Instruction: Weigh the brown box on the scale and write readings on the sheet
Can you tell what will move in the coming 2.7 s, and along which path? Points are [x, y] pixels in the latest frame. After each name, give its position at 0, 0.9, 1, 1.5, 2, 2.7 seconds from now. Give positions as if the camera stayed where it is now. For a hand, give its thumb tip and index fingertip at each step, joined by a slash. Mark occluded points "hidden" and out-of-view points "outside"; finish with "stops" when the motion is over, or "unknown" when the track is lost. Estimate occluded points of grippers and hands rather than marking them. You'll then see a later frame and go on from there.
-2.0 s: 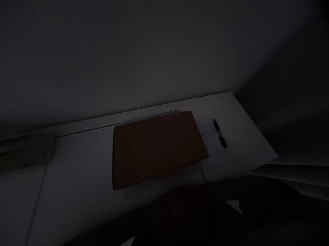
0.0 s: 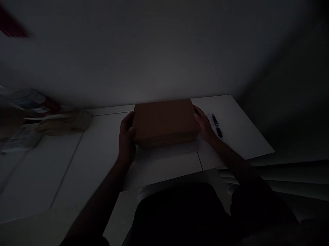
brown cardboard box: [166, 123] [167, 123] [167, 123] [168, 123] [163, 119] [71, 120]
left hand: [135, 127]/[133, 114] [134, 128]/[134, 114] [133, 128]/[134, 114] [132, 128]/[134, 113] [121, 129]/[122, 110] outside
right hand: [194, 113]/[190, 105] [194, 114]/[190, 106] [194, 114]/[190, 106] [194, 114]/[190, 105] [190, 113]/[186, 99] [107, 102]/[109, 80]

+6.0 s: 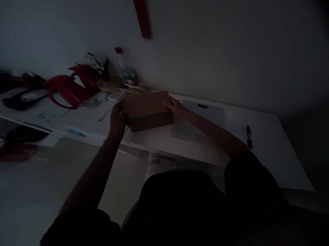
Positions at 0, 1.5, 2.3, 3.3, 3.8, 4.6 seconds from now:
brown cardboard box: [149, 110] [175, 119] stops
black pen: [249, 137] [257, 135] [279, 132] [281, 133] [276, 133] [271, 132]
left hand: [129, 112]/[122, 101] [238, 170]/[247, 166] [237, 168]/[243, 164] stops
right hand: [162, 102]/[164, 97] [245, 132]/[249, 131] [267, 124]/[260, 129] [263, 123]/[261, 133] [257, 125]/[254, 133] [249, 128]/[252, 136]

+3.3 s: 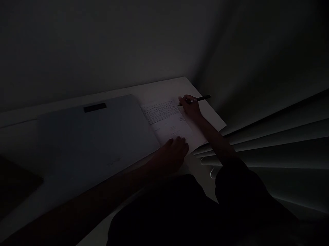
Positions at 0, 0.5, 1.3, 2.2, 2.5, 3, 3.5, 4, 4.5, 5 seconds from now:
black pen: [195, 100] [191, 103] [187, 105] stops
right hand: [178, 96]/[183, 105] [175, 100]/[179, 109] [170, 108]/[178, 113] [168, 110]/[178, 114] [171, 107]/[178, 113] stops

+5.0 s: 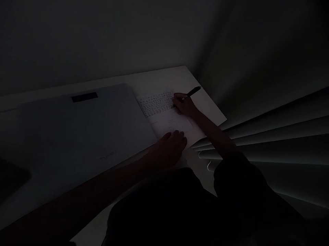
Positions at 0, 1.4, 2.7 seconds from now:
black pen: [187, 96] [167, 96] [157, 101]
left hand: [181, 149]/[184, 139] [180, 148]/[184, 139] outside
right hand: [171, 98]/[178, 104] [174, 96]/[172, 89] [170, 89]/[164, 90]

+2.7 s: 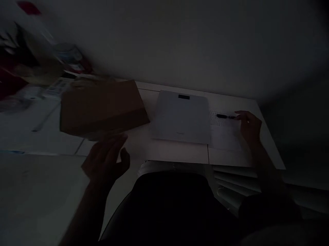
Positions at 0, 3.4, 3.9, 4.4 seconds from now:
brown cardboard box: [103, 109] [172, 100] [188, 107] [189, 108]
left hand: [124, 148]/[127, 136] [155, 122]/[142, 109] unknown
right hand: [241, 113]/[234, 112] [192, 126]/[196, 110] [203, 132]/[207, 118] [202, 132]/[206, 116]

